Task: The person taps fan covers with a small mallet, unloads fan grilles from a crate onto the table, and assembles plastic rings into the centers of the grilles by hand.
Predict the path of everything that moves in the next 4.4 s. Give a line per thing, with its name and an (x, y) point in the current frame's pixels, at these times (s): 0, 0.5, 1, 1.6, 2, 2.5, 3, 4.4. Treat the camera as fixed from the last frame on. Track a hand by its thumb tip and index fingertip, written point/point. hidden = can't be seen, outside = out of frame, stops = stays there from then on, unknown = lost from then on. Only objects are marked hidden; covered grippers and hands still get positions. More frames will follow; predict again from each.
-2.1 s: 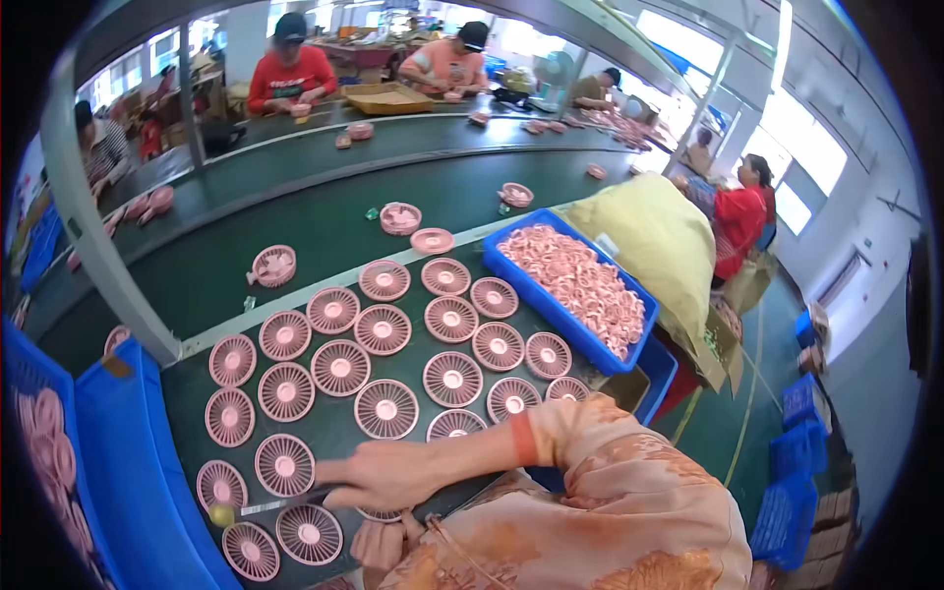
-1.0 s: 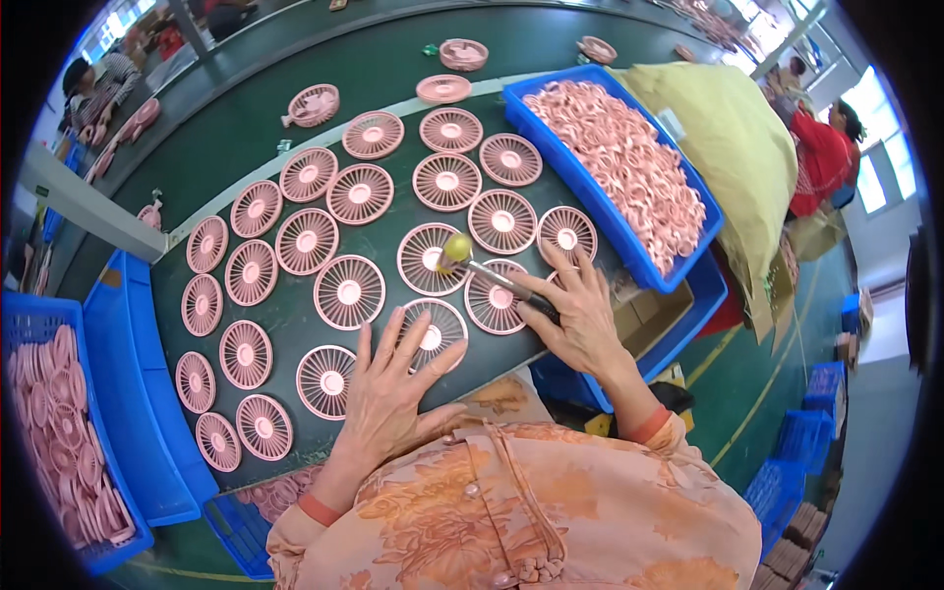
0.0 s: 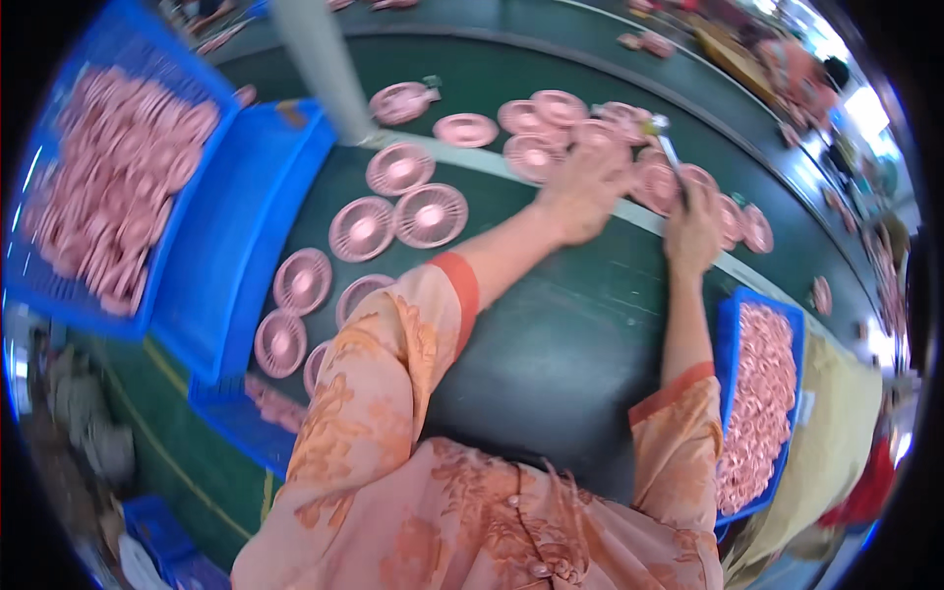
small mallet with yellow head: (668, 155) (658, 160) (651, 172) (652, 167) (651, 169) (670, 167) (654, 187) (640, 182)
large batch of pink fan covers: (612, 155) (637, 160) (751, 227) stops
small batch of pink fan covers: (369, 251) (371, 259) (403, 220) (532, 120) (585, 141) stops
pink fan cover: (280, 342) (280, 342) (280, 342) (280, 342) (280, 342) (280, 342) (353, 187) (680, 276)
left hand: (607, 206)/(634, 181) (369, 363)/(329, 295) (438, 311)/(414, 230) (541, 117)/(537, 92) (557, 264)/(573, 221) (441, 399)/(448, 350) (372, 224)/(362, 195) (644, 245)/(664, 237)
right hand: (682, 198)/(689, 177) (674, 206)/(683, 187) (670, 212)/(677, 199) (669, 211)/(677, 199) (665, 213)/(675, 202) (680, 203)/(687, 194) (673, 229)/(678, 214) (658, 224)/(666, 219)

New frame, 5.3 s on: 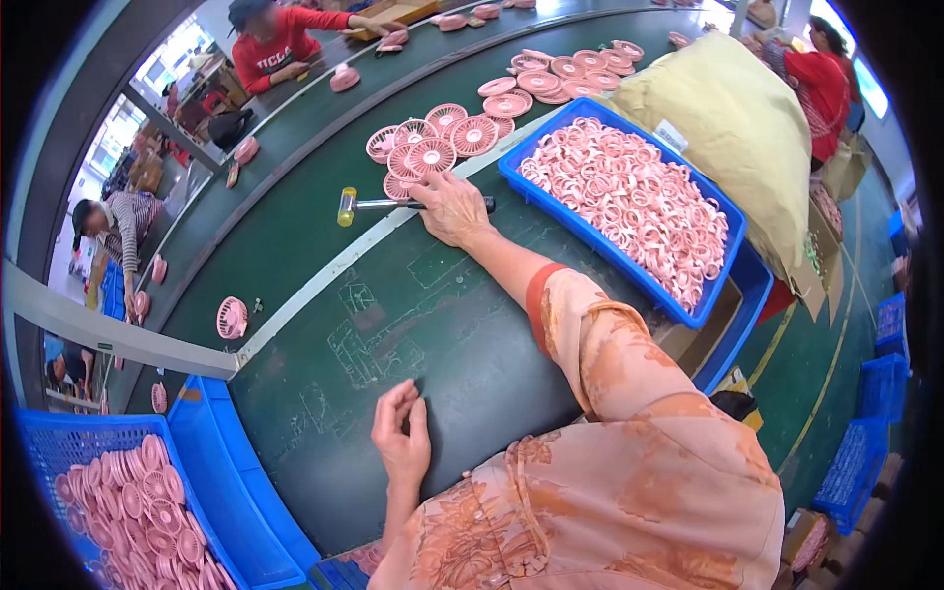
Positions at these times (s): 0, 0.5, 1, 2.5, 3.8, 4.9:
small mallet with yellow head: (391, 204) (536, 205) (673, 203) hidden hidden hidden
left hand: (423, 398)/(413, 379) (424, 407)/(420, 387) (426, 406)/(421, 386) (443, 401)/(439, 383) (161, 466)/(135, 470) (200, 491)/(189, 481)
right hand: (431, 206)/(424, 197) (553, 259)/(551, 251) (706, 226)/(707, 226) (629, 110)/(632, 98) (329, 305)/(323, 286) (325, 301)/(321, 285)

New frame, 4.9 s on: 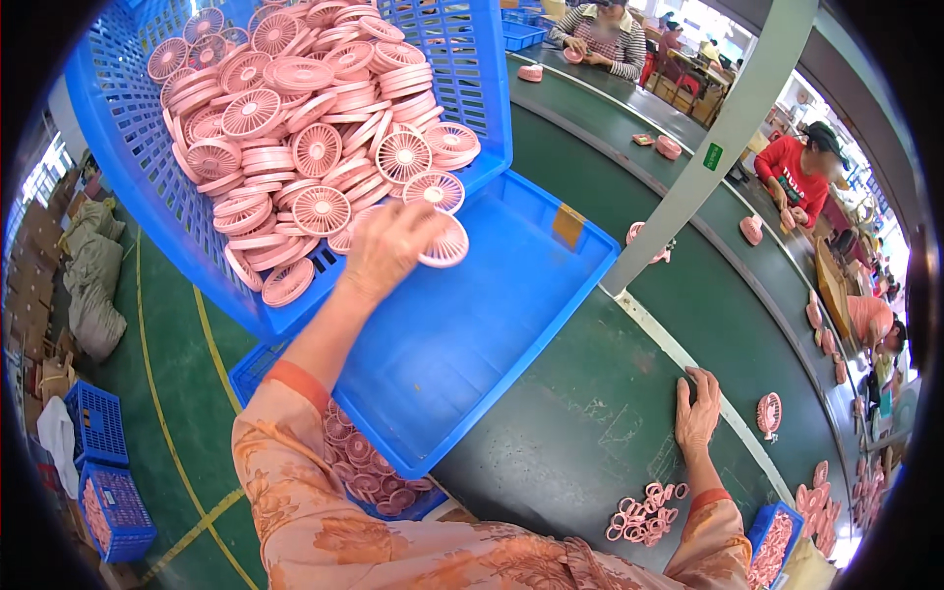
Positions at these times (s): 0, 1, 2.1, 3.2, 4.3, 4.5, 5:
stack of pink fan grilles: hidden hidden (383, 54) (565, 293) (580, 372) stops
stack of pink fan grilles: hidden hidden hidden hidden (322, 100) (360, 122) (645, 393)
left hand: (427, 234)/(442, 219) (474, 244)/(480, 215) (403, 87)/(415, 44) (565, 318)/(611, 283) (305, 122)/(328, 77) (360, 140)/(374, 98) (640, 431)/(660, 378)

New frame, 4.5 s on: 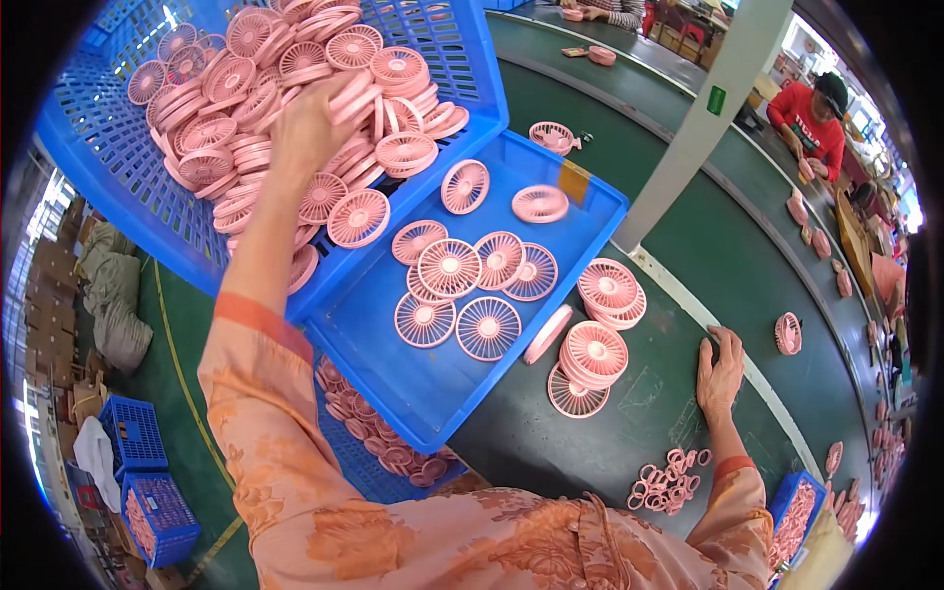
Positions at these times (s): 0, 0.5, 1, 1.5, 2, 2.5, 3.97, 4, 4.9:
stack of pink fan grilles: (342, 100) (662, 354) (651, 370) stops
stack of pink fan grilles: hidden hidden hidden hidden hidden hidden (388, 74) (387, 74) (399, 98)
left hand: (346, 117)/(354, 74) (657, 395)/(678, 337) (631, 341)/(625, 287) (444, 195)/(433, 127) (430, 187)/(422, 135) (437, 109)/(432, 67) (398, 98)/(404, 72) (398, 98)/(404, 72) (400, 121)/(411, 85)

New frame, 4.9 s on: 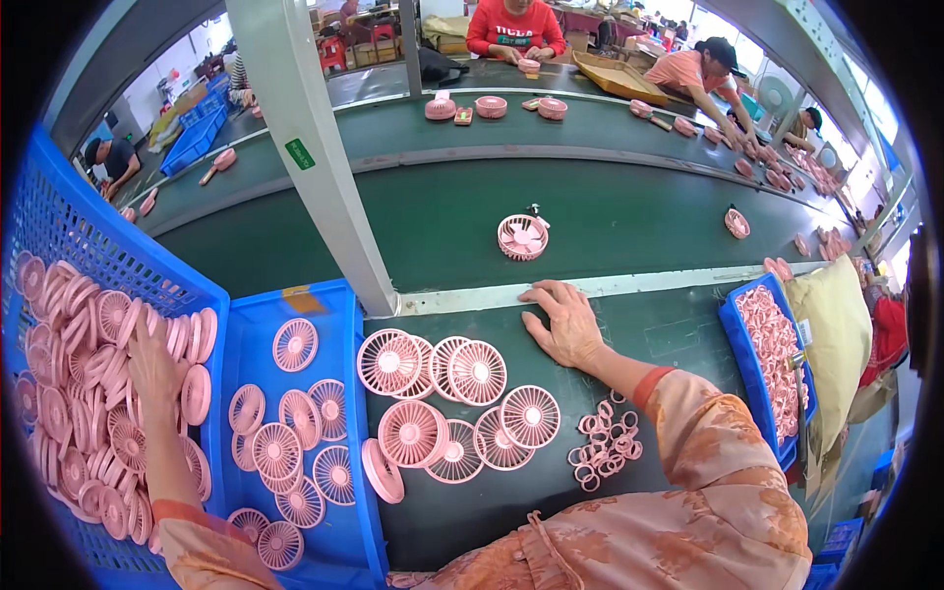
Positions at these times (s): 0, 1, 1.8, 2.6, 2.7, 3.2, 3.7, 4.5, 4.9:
stack of pink fan grilles: (155, 336) (318, 493) (427, 492) (447, 482) (453, 486) (447, 480) stops
pink fan grille: (529, 416) (529, 416) (529, 416) (529, 416) (529, 416) (529, 416) (543, 394) (574, 425) (585, 419)
small pink plastic ring: hidden hidden (618, 389) (618, 389) (618, 389) (618, 389) (614, 384) (646, 400) (648, 402)
left hand: (170, 353)/(155, 318) (342, 541)/(281, 495) (427, 519)/(414, 484) (463, 484)/(377, 475) (476, 493)/(395, 485) (506, 480)/(470, 462) (548, 406)/(532, 361) (573, 419)/(566, 411) (566, 416)/(568, 406)
right hand: (527, 317)/(527, 297) (449, 438)/(411, 426) (437, 418)/(445, 371) (630, 463)/(625, 456) (636, 462)/(632, 457) (643, 439)/(641, 431) (617, 388)/(613, 380) (638, 394)/(632, 389) (649, 404)/(632, 385)

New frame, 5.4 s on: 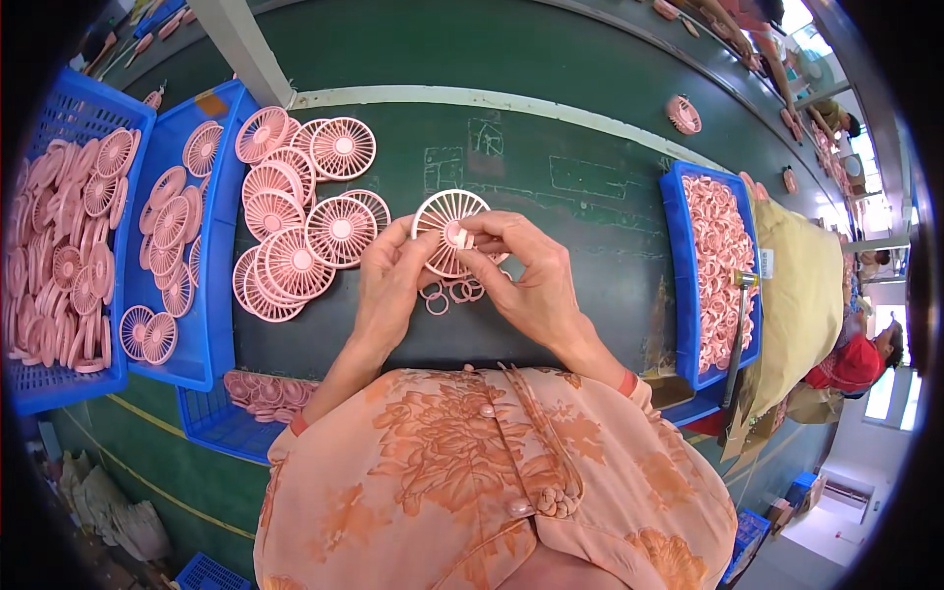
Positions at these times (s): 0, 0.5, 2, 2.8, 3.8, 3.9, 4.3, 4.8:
pink fan grille: (451, 233) (465, 237) (584, 144) (601, 142) stops
pink fan grille: (342, 147) (342, 147) (342, 147) (346, 143) (446, 215) (447, 219) (454, 231) (463, 236)
small pink plastic ring: hidden hidden (513, 244) (512, 244) (489, 222) (481, 221) (462, 229) (474, 235)
left hand: (428, 230)/(443, 222) (444, 235)/(453, 224) (431, 220)/(404, 172) (361, 148)/(341, 110) (414, 201)/(433, 202) (416, 207)/(437, 206) (433, 217)/(451, 219) (443, 216)/(459, 224)
right hand: (466, 250)/(465, 225) (472, 246)/(473, 226) (570, 156)/(576, 149) (517, 250)/(521, 242) (490, 237)/(483, 209) (479, 236)/(478, 209) (464, 239)/(463, 216) (468, 248)/(464, 222)

